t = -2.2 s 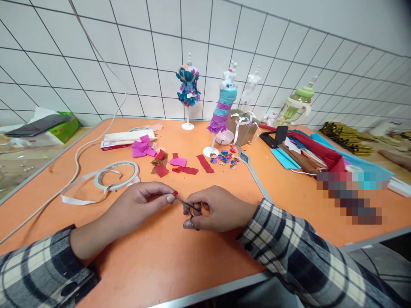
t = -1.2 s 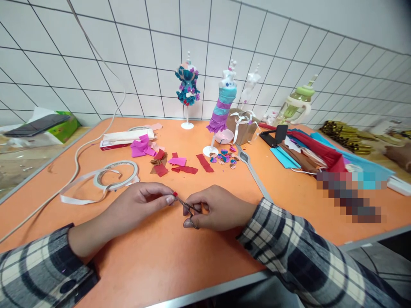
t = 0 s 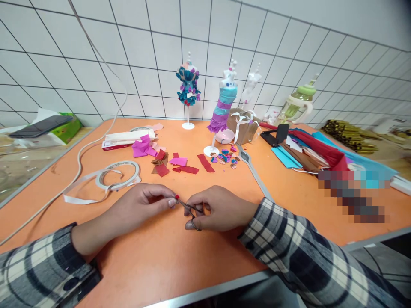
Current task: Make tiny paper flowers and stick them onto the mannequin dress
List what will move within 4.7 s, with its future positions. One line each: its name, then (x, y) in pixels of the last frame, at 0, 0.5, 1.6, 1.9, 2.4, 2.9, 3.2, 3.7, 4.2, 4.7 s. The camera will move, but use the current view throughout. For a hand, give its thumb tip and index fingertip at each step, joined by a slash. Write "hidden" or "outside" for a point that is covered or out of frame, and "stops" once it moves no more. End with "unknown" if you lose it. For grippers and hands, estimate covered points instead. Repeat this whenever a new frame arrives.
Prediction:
small metal scissors: (187, 206) (187, 206) (187, 208) (186, 207) (199, 189) (199, 196) (203, 203) (201, 203) (190, 189) (192, 190)
tiny pink and red paper flower: (177, 197) (177, 197) (177, 199) (176, 197) (173, 194) (174, 205) (174, 210) (174, 209) (176, 200) (174, 204)
left hand: (177, 202)/(177, 205) (179, 204)/(179, 207) (178, 206)/(175, 214) (178, 205)/(178, 212) (176, 195)/(180, 200) (178, 204)/(171, 214) (181, 209)/(171, 222) (179, 203)/(177, 220) (179, 200)/(185, 198) (177, 207)/(177, 206)
right hand: (184, 229)/(187, 220) (184, 230)/(187, 220) (185, 231)/(191, 221) (184, 228)/(187, 216) (200, 203)/(201, 192) (202, 211)/(204, 201) (186, 211)/(179, 199) (180, 209)/(181, 210) (176, 203)/(180, 205) (170, 209)/(177, 210)

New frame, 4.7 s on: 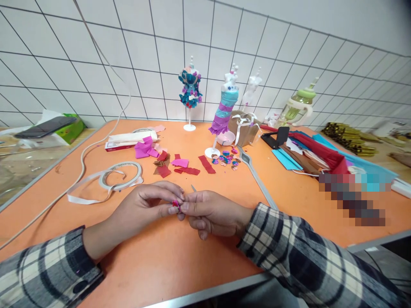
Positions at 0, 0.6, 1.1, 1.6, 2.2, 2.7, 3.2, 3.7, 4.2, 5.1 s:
small metal scissors: (195, 191) (201, 197) (203, 200) (204, 196) (198, 196) (203, 193) (204, 185) (187, 198) (186, 204) (189, 208)
tiny pink and red paper flower: (177, 204) (182, 202) (185, 201) (182, 198) (172, 186) (173, 187) (171, 186) (175, 192) (178, 197) (179, 200)
left hand: (180, 207)/(180, 207) (180, 202)/(183, 203) (177, 203)/(183, 204) (179, 199)/(184, 187) (174, 187)/(170, 192) (173, 186)/(169, 192) (174, 185)/(168, 192) (179, 192)/(174, 195) (178, 198)/(176, 200) (176, 201)/(176, 203)
right hand: (173, 209)/(180, 211) (184, 205)/(183, 201) (187, 204)/(186, 203) (185, 199)/(187, 199) (204, 203)/(202, 198) (222, 200)/(214, 198) (218, 190)/(210, 188) (182, 222)/(189, 200) (182, 230)/(187, 208) (185, 229)/(189, 213)

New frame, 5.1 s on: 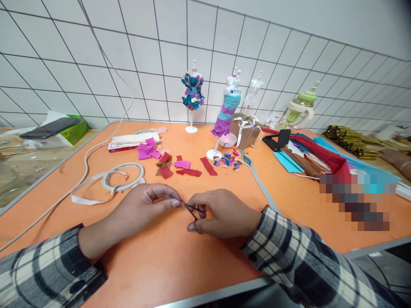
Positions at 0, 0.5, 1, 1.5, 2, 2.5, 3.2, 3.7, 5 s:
small metal scissors: (191, 210) (191, 209) (191, 207) (193, 206) (191, 209) (194, 205) (196, 196) (201, 199) (198, 199)
tiny pink and red paper flower: (181, 201) (181, 201) (182, 200) (182, 197) (182, 200) (181, 196) (177, 191) (171, 187) (195, 188)
left hand: (178, 202)/(178, 204) (179, 202)/(178, 204) (179, 201)/(178, 203) (181, 199)/(180, 202) (180, 199)/(181, 204) (179, 199)/(180, 205) (177, 191)/(180, 195) (174, 184)/(176, 190) (198, 192)/(196, 198)
right hand: (187, 230)/(191, 215) (187, 230)/(191, 215) (189, 227)/(193, 216) (191, 222)/(193, 211) (187, 229)/(194, 217) (193, 220)/(194, 209) (198, 215)/(203, 201) (209, 213)/(210, 201) (194, 183)/(192, 186)

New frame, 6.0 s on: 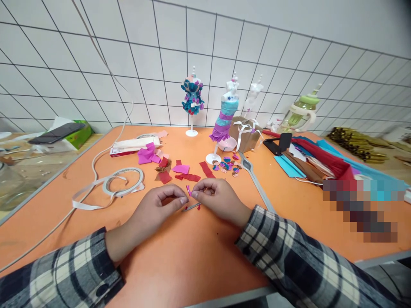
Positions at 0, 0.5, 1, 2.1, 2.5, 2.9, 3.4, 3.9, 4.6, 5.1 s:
tiny pink and red paper flower: (189, 191) (189, 193) (189, 194) (189, 189) (190, 192) (189, 194) (190, 199) (193, 198) (189, 192) (190, 197)
left hand: (191, 199)/(186, 205) (191, 197)/(189, 200) (192, 198)/(189, 202) (190, 195)/(189, 196) (191, 197)/(187, 200) (188, 193)/(188, 194) (192, 197)/(190, 201) (196, 202)/(195, 196) (191, 193)/(189, 193) (192, 198)/(191, 196)

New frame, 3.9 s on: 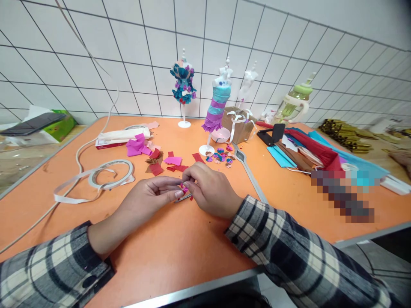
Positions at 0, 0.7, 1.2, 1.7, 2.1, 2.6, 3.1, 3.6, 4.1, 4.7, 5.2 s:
left hand: (187, 193)/(186, 187) (182, 184)/(180, 184) (182, 189)/(182, 187) (181, 187)/(180, 187) (180, 185)/(176, 186) (180, 186)/(177, 186) (181, 186)/(178, 189) (180, 184)/(176, 185) (180, 186)/(175, 189) (182, 184)/(179, 182) (183, 194)/(180, 166)
right hand: (188, 183)/(183, 184) (185, 182)/(184, 184) (185, 185)/(184, 186) (186, 186)/(184, 188) (185, 187)/(185, 188) (182, 186)/(182, 187) (183, 185)/(182, 188) (180, 187)/(181, 188) (180, 188)/(181, 190) (180, 191)/(181, 195) (184, 187)/(183, 188)

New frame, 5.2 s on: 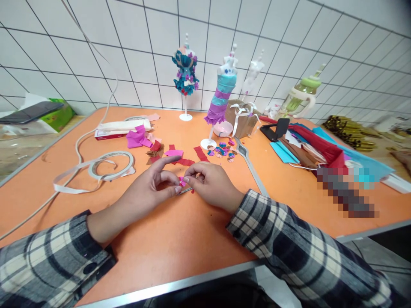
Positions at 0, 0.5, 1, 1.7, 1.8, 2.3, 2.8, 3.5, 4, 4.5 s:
tiny pink and red paper flower: (183, 182) (182, 182) (181, 183) (183, 179) (183, 179) (185, 180) (179, 178) (183, 187) (187, 192) (192, 193)
left hand: (184, 187)/(181, 158) (181, 179)/(177, 182) (178, 181)/(175, 184) (185, 184)/(182, 186) (185, 184)/(182, 186) (183, 185)/(179, 188) (181, 179)/(177, 181) (187, 185)/(182, 188) (189, 191)/(185, 195) (189, 192)/(185, 192)
right hand: (185, 179)/(184, 181) (179, 184)/(182, 183) (179, 183)/(182, 182) (182, 177)/(185, 178) (180, 180)/(184, 178) (181, 189)/(185, 181) (196, 184)/(193, 179) (198, 183)/(195, 186) (189, 189)/(185, 180) (198, 187)/(189, 179)

